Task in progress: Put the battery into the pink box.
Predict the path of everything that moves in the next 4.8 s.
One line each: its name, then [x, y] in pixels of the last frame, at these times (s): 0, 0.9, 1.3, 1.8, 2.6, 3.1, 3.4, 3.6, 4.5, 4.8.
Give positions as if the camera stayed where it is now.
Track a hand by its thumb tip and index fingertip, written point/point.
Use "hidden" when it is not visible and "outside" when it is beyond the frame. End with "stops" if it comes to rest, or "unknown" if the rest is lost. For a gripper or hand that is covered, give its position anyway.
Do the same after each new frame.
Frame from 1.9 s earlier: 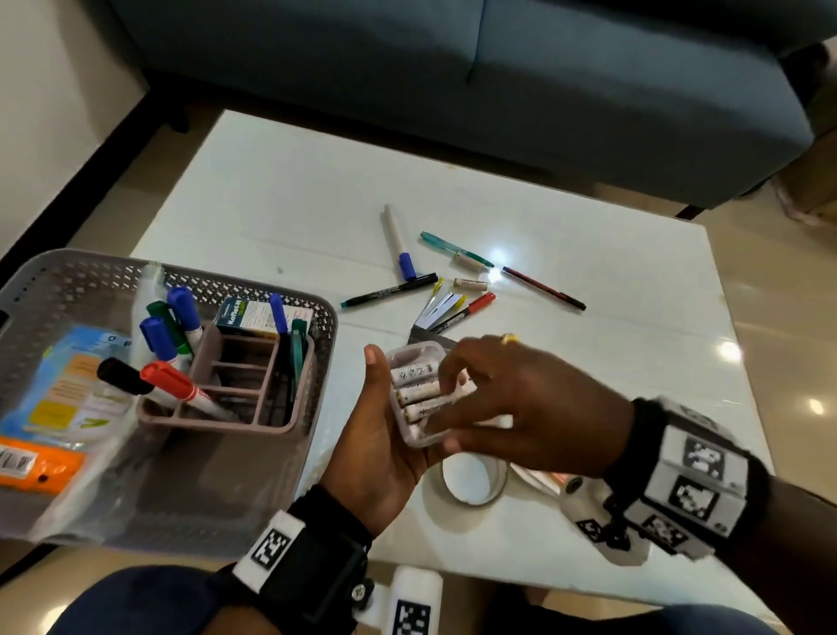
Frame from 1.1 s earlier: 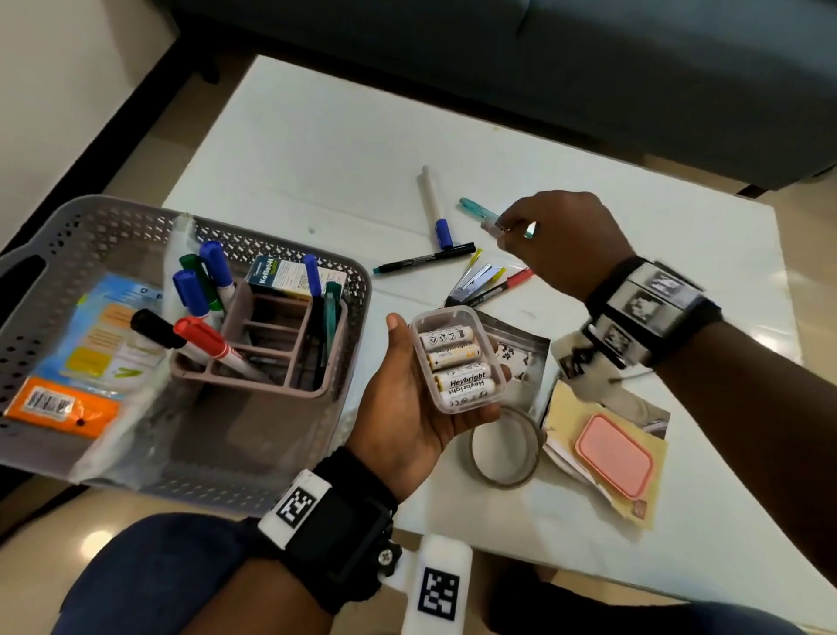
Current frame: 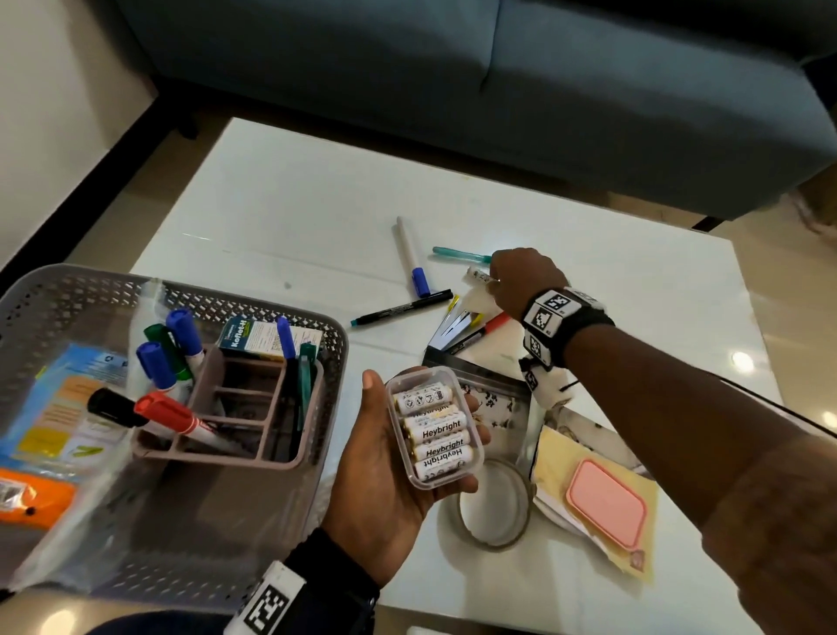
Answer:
clear plastic battery box: [434, 427] [442, 424] [436, 421] [429, 444] outside outside outside outside outside outside
pink box lid: [605, 504] [605, 504] [605, 504] [591, 498] outside outside outside outside outside outside
white AA battery: [479, 276] [490, 397] hidden hidden hidden hidden hidden hidden hidden hidden
white AA battery: [435, 427] [443, 422] [437, 420] [425, 437] [508, 607] hidden hidden hidden hidden hidden
left hand: [375, 379]/[462, 389] [383, 379]/[457, 381] [390, 376]/[459, 383] [386, 409]/[468, 411] outside/[563, 611] outside outside outside outside outside
right hand: [491, 281]/[497, 277] [455, 404]/[451, 392] [500, 380]/[475, 367] [583, 512]/[595, 474] [719, 595]/[703, 552] outside outside outside outside outside

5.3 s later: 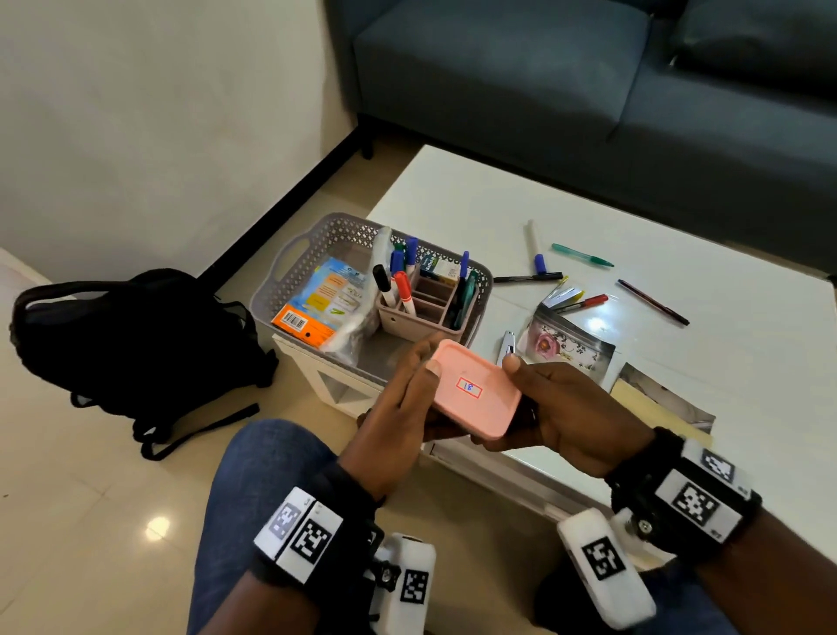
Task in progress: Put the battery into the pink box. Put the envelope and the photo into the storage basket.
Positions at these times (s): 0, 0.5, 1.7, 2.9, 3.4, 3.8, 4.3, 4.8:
clear plastic battery box: [473, 403] [404, 360] [404, 368] stops
pink box lid: [471, 389] [406, 342] [406, 360] stops
roll of clear tape: hidden hidden [570, 403] [320, 295] [320, 307] stops
yellow-brown envelope: [657, 415] [657, 415] [657, 415] [657, 415] [630, 411] [640, 407] [652, 412] [603, 412]
left hand: [441, 363]/[455, 347] [385, 320]/[396, 341] [519, 394]/[518, 396] [303, 323]/[301, 309] [379, 258]/[369, 262] [552, 368]/[550, 366] [668, 406]/[614, 359] [564, 403]/[568, 381]
right hand: [507, 370]/[478, 394] [402, 383]/[404, 328] [571, 443]/[578, 427] [569, 379]/[562, 380] [614, 441]/[635, 402] [647, 415]/[650, 431] [641, 402]/[657, 432] [620, 405]/[645, 371]

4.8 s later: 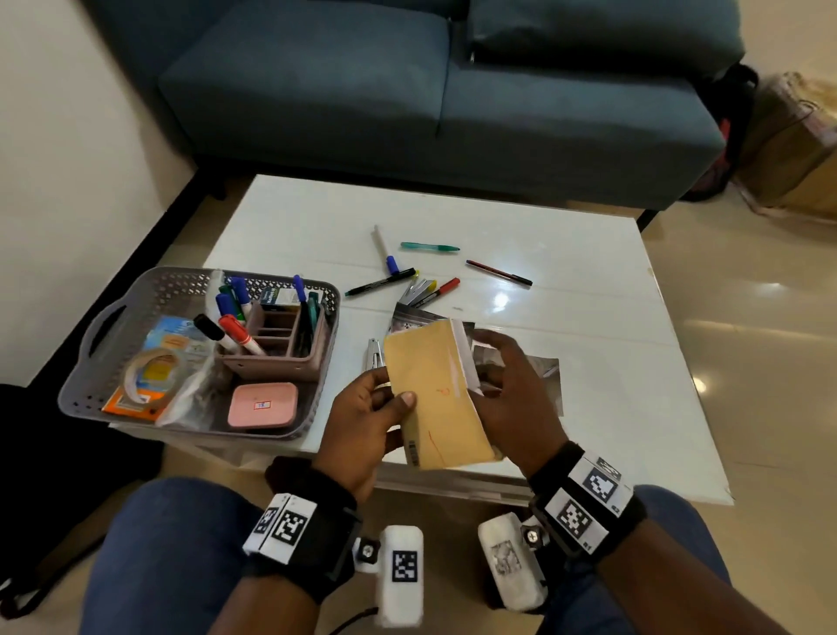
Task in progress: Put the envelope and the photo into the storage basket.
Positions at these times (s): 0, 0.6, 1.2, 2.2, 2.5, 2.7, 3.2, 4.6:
yellow-brown envelope: [439, 395] [391, 438] [397, 405] [349, 413] [325, 400] [345, 394] [339, 386] [357, 411]
dark photo of a room scene: [539, 380] [539, 380] [513, 382] [379, 336] [359, 376] [360, 376] [345, 390] [379, 372]
photo of a cake with a pink rose: [421, 318] [421, 318] [421, 318] [421, 318] [421, 318] [421, 318] [421, 334] [419, 340]
left hand: [409, 397]/[410, 374] [403, 418]/[363, 355] [406, 403]/[377, 360] [382, 391]/[330, 350] [367, 384]/[309, 343] [377, 398]/[333, 347] [352, 398]/[334, 356] [386, 396]/[337, 361]
right hand: [453, 383]/[470, 343] [426, 414]/[418, 409] [514, 405]/[532, 359] [422, 350]/[435, 359] [391, 423]/[399, 421] [388, 424]/[400, 439] [423, 305]/[431, 296] [449, 361]/[466, 369]

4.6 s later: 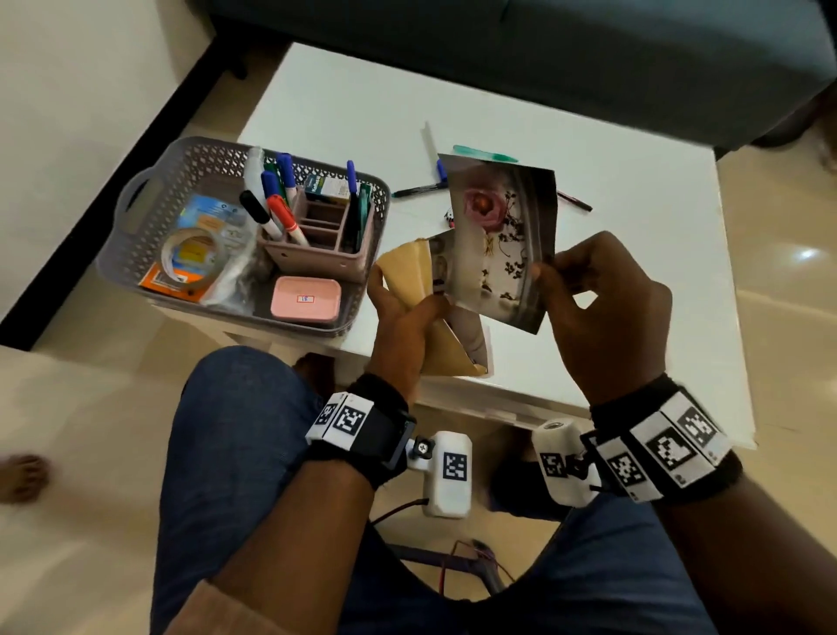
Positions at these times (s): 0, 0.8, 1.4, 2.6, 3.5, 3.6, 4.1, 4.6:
yellow-brown envelope: [432, 308] [453, 306] [450, 308] [167, 222] [172, 172] [176, 174] [145, 185] [176, 187]
photo of a cake with a pink rose: [498, 242] [476, 284] [481, 250] hidden hidden hidden hidden hidden
left hand: [451, 299]/[394, 260] [428, 258]/[412, 249] [418, 292]/[415, 264] [67, 216]/[76, 186] [115, 184]/[119, 184] [118, 187]/[121, 187] [90, 188]/[102, 181] [116, 170]/[120, 166]
right hand: [540, 265]/[557, 275] [491, 292]/[478, 251] [474, 297]/[470, 265] [209, 157]/[200, 155] [306, 155]/[298, 122] [318, 156]/[311, 124] [342, 175]/[331, 155] [327, 168]/[316, 153]

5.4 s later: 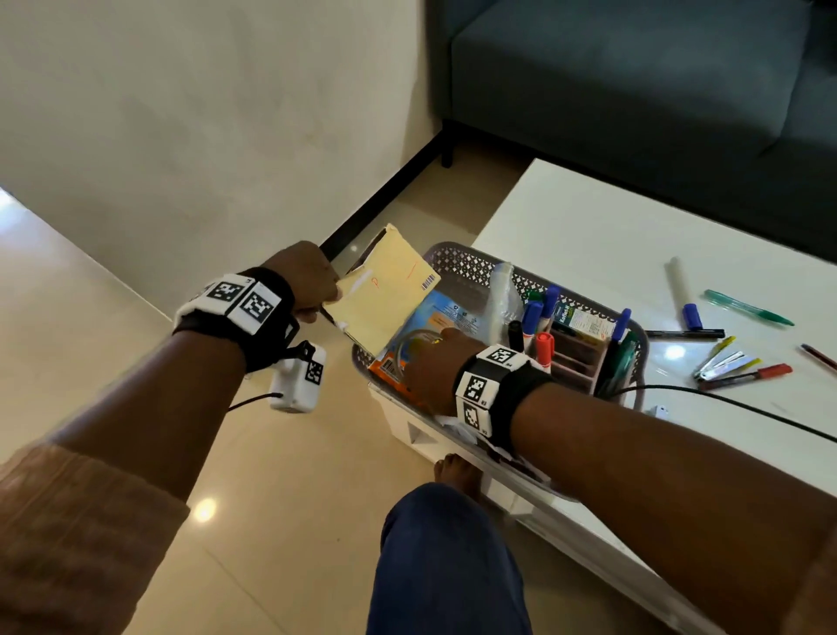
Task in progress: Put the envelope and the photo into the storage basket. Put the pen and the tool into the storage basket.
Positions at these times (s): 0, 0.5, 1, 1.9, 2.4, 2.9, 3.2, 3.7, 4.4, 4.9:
roll of clear tape: [418, 350] [432, 340] [518, 343] [417, 359] stops
yellow-brown envelope: [382, 291] [384, 273] [427, 337] [436, 326] stops
thin dark red pen: [820, 356] [820, 356] [820, 356] [820, 356] [820, 356] [820, 356] [820, 356] [820, 413] [724, 452] [744, 444]
black pen with red cap: [748, 377] [748, 377] [748, 377] [748, 377] [748, 377] [748, 377] [748, 377] [748, 377] [730, 379] [817, 516]
left hand: [335, 292]/[334, 294] [333, 294]/[329, 297] [393, 339]/[379, 333] [500, 298]/[519, 302] [732, 490]/[704, 442] [673, 497]/[677, 474] [703, 506]/[702, 443] [797, 497]/[781, 438] [787, 471]/[797, 474] [790, 454]/[813, 472]
right hand: [416, 389]/[405, 377] [447, 360]/[428, 368] [561, 352]/[553, 342] [523, 409]/[515, 414] [829, 534]/[817, 545] [811, 528]/[800, 543] [829, 424]/[817, 427] outside [788, 398]/[774, 371] outside

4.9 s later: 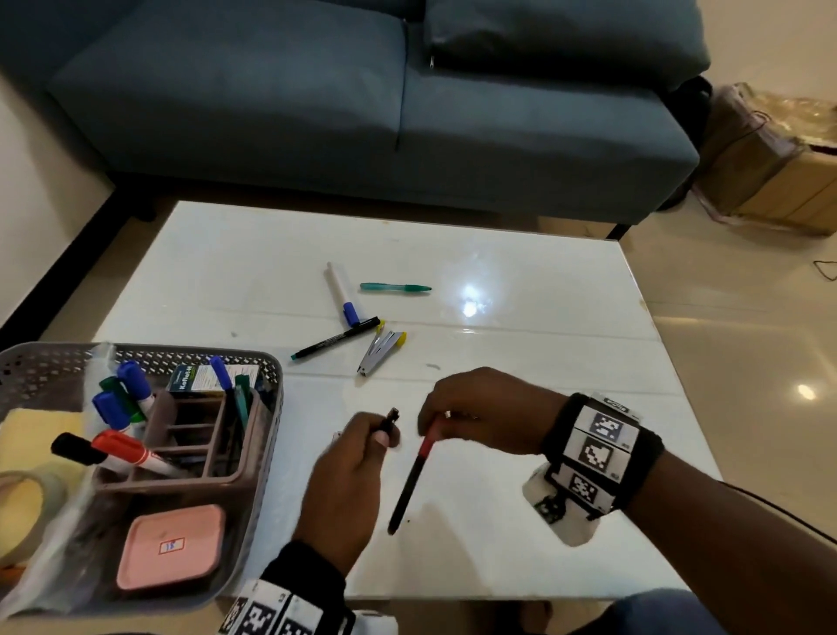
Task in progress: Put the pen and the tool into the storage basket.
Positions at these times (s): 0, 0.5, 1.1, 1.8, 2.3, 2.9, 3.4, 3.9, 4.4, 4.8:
thin dark red pen: [388, 423] [343, 483] [343, 474] [280, 455] [285, 456] [300, 450] [267, 460] [65, 465] [158, 457] [213, 428]
black pen with red cap: [415, 475] [353, 469] [351, 467] [276, 440] [281, 439] [293, 436] [258, 446] [42, 473] [145, 456] [201, 416]
teal green pen: [395, 287] [388, 286] [436, 263] [315, 430] [311, 426] [310, 433] [286, 519] [195, 401] [188, 412] hidden
black pen with teal tip: [336, 339] [336, 339] [336, 339] [336, 339] [327, 345] [364, 327] [280, 425] [202, 365] [217, 389] hidden
left hand: [381, 433]/[400, 439] [359, 430]/[376, 428] [356, 432]/[372, 424] [280, 393]/[296, 384] [276, 389]/[293, 383] [303, 412]/[312, 383] [275, 466]/[284, 480] [51, 439]/[87, 426] [158, 443]/[184, 428] [214, 439]/[209, 395]
right hand: [432, 430]/[423, 431] [409, 297]/[411, 286] [436, 284]/[449, 274] [335, 374]/[347, 394] [365, 331]/[351, 328] [376, 320]/[373, 311] [269, 454]/[265, 439] [191, 341]/[216, 350] [216, 361]/[236, 355] [172, 402]/[189, 399]

